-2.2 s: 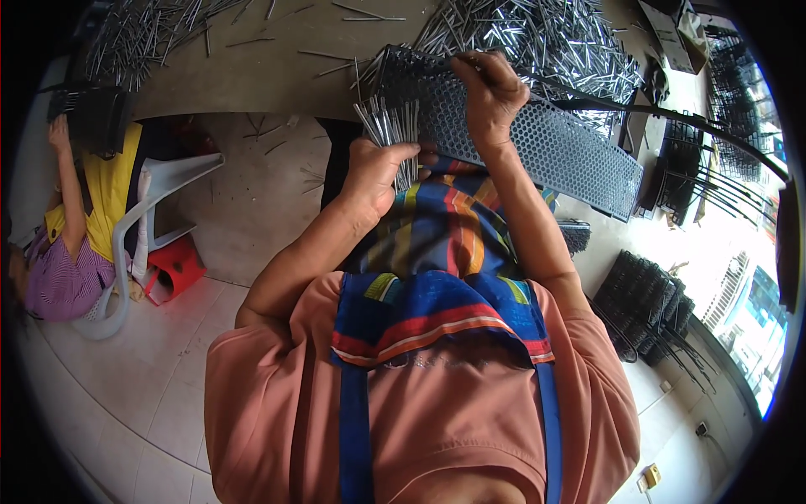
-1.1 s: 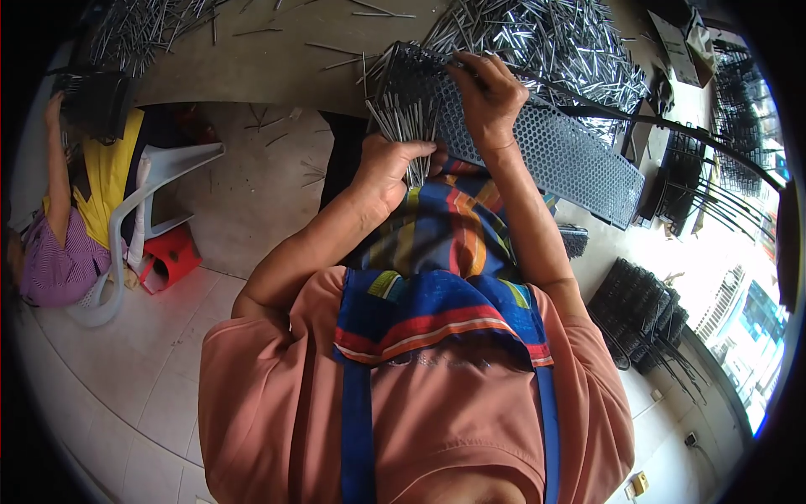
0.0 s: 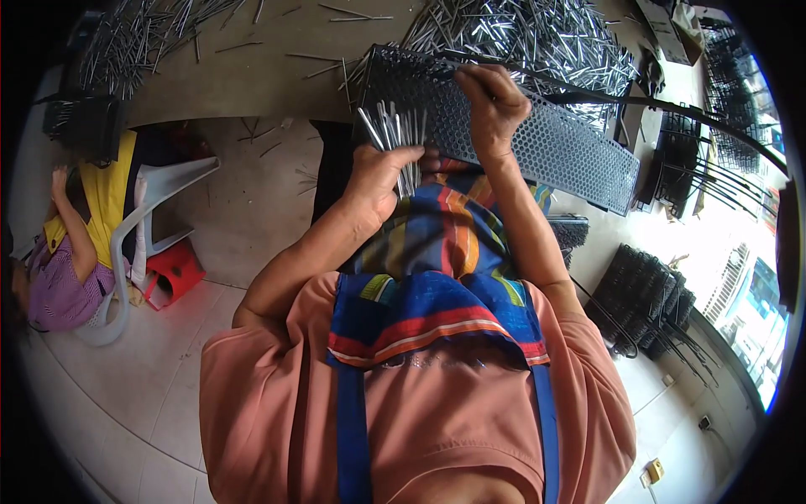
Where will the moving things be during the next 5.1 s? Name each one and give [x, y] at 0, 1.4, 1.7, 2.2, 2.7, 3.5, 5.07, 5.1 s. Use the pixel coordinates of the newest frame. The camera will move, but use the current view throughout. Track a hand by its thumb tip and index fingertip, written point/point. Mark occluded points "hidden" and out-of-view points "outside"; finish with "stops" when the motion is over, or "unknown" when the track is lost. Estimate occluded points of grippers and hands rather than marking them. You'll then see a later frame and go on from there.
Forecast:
bundle of silver metal strips: [398, 136] [392, 129] [415, 129] [407, 147] [408, 161] [415, 137] [420, 130] [423, 130]
left hand: [422, 153]/[426, 144] [419, 139]/[425, 138] [440, 142]/[444, 135] [431, 161]/[435, 149] [424, 185]/[430, 178] [436, 157]/[440, 143] [438, 152]/[444, 140] [439, 152]/[446, 140]
right hand: [464, 74]/[466, 70] [478, 83]/[477, 94] [443, 116]/[446, 126] [444, 127]/[443, 131] [492, 77]/[492, 76] [471, 68]/[476, 63] [506, 87]/[506, 87] [506, 82]/[507, 81]

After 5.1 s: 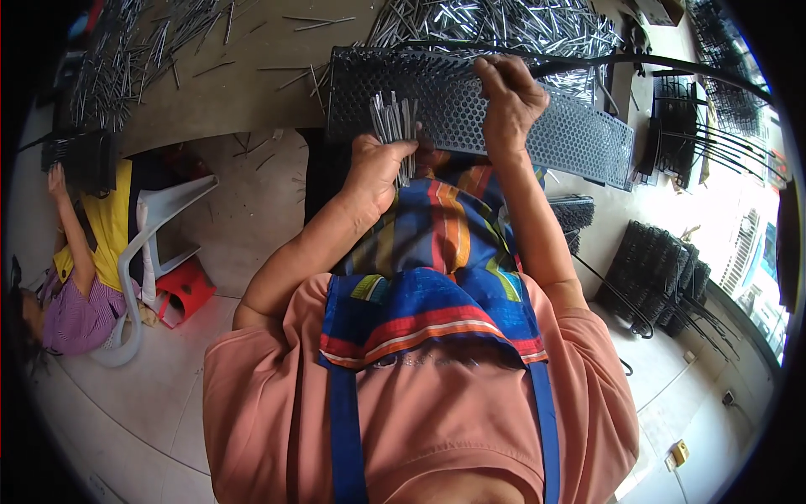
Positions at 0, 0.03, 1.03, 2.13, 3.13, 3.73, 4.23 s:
bundle of silver metal strips: [395, 125] [398, 124] [395, 119] [403, 125] [407, 122] [413, 121] [420, 127]
left hand: [416, 144]/[421, 131] [418, 144]/[424, 131] [421, 131]/[425, 121] [427, 142]/[432, 135] [430, 140]/[432, 131] [436, 140]/[438, 127] [442, 140]/[446, 127]
right hand: [475, 69]/[476, 68] [475, 64]/[476, 62] [442, 58]/[440, 42] [476, 66]/[480, 61] [461, 70]/[466, 61] [470, 72]/[472, 66] [446, 113]/[448, 119]

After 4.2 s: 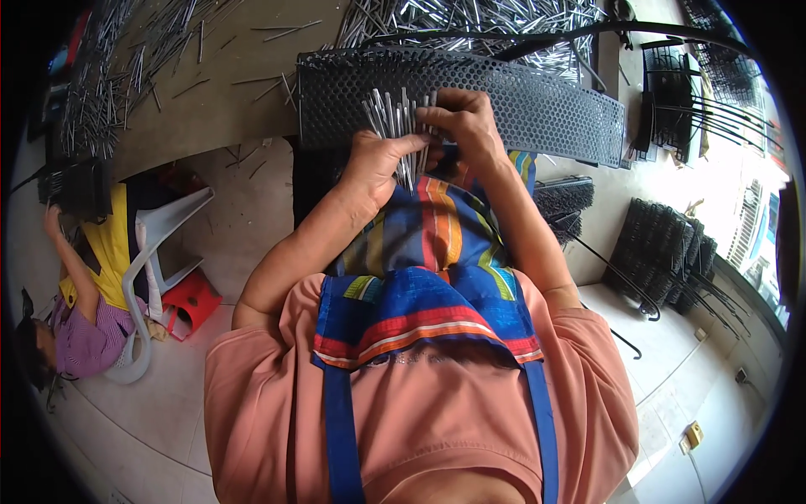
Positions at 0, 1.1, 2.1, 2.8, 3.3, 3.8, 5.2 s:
bundle of silver metal strips: [399, 123] [392, 117] [398, 122] [405, 109] [419, 110] [422, 107] [420, 135]
left hand: [423, 134]/[426, 121] [411, 135]/[414, 126] [417, 134]/[419, 127] [425, 122]/[428, 114] [440, 129]/[448, 119] [441, 122]/[447, 113] [428, 154]/[436, 143]
right hand: [425, 107]/[428, 112] [449, 64]/[453, 59] [470, 57]/[474, 52] [463, 63]/[459, 47] [487, 82]/[486, 83] [478, 59]/[479, 46] [489, 53]/[496, 48]

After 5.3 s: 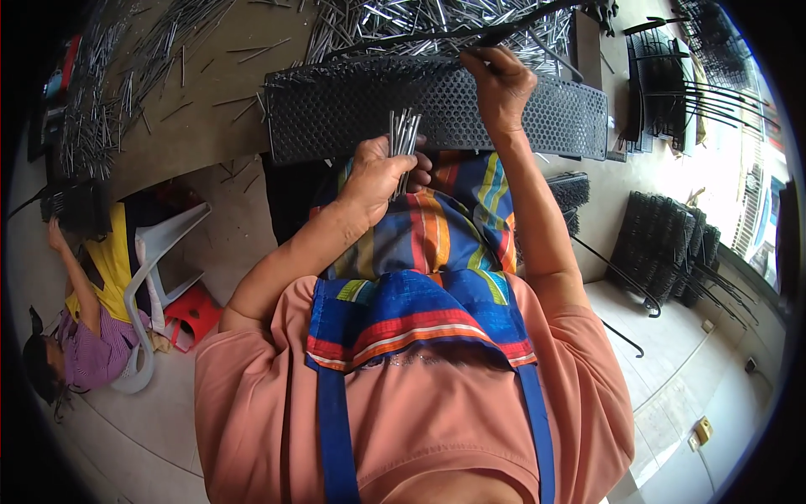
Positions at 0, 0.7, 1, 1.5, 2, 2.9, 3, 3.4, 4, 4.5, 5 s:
bundle of silver metal strips: [403, 141] [407, 128] [407, 123] [409, 122] [408, 120] [402, 130] [402, 127] [401, 124] [395, 118] [396, 116] [415, 123]
left hand: [414, 159]/[422, 148] [420, 139]/[423, 128] [418, 134]/[423, 123] [421, 135]/[422, 122] [419, 130]/[422, 121] [414, 140]/[419, 129] [414, 140]/[418, 128] [414, 139]/[419, 126] [413, 131]/[412, 120] [419, 129]/[422, 120] [427, 130]/[436, 127]
right hand: [467, 57]/[473, 51] [464, 57]/[467, 50] [461, 68]/[461, 56] [456, 57]/[460, 47] [458, 63]/[460, 55] [465, 59]/[465, 56] [463, 60]/[462, 55] [456, 59]/[455, 53] [446, 71]/[449, 65] [439, 97]/[446, 108] [439, 104]/[442, 112]

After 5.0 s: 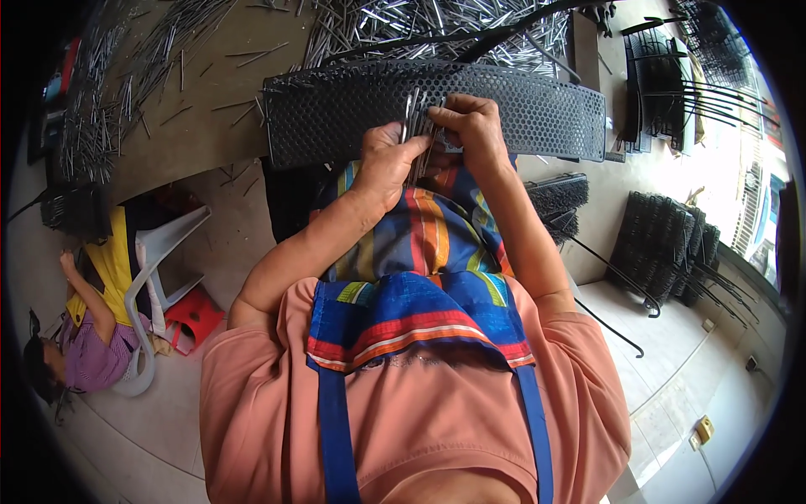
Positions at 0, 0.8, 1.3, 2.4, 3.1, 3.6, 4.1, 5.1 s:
bundle of silver metal strips: [414, 126] [394, 156] [401, 119] [417, 128] [427, 128] [425, 126] [427, 126] [420, 135]
left hand: [426, 133]/[435, 130] [414, 170]/[417, 163] [421, 130]/[422, 122] [427, 143]/[432, 133] [436, 141]/[443, 131] [430, 138]/[439, 130] [432, 136]/[436, 129] [425, 131]/[433, 130]
right hand: [438, 107]/[441, 115] [454, 72]/[458, 66] [452, 67]/[453, 60] [470, 65]/[475, 59] [439, 119]/[445, 124] [494, 62]/[498, 60] [483, 65]/[487, 59] [479, 66]/[483, 62]

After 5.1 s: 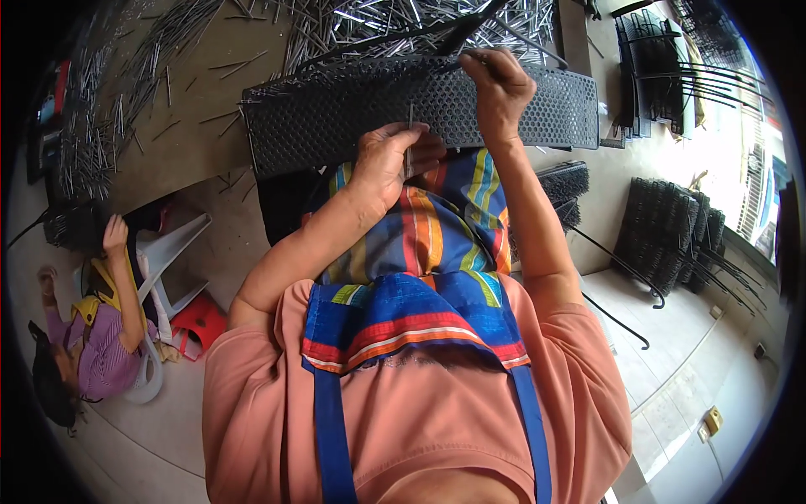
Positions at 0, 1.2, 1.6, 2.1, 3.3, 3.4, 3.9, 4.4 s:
left hand: [415, 129]/[424, 127] [424, 123]/[434, 119] [437, 113]/[432, 105] [436, 132]/[439, 124] [313, 42]/[339, 29] [301, 42]/[329, 24] [281, 14]/[248, 33] [322, 15]/[300, 4]
right hand: [465, 60]/[470, 56] [448, 70]/[446, 58] [491, 60]/[494, 59] [462, 80]/[464, 68] [455, 121]/[459, 104] stops

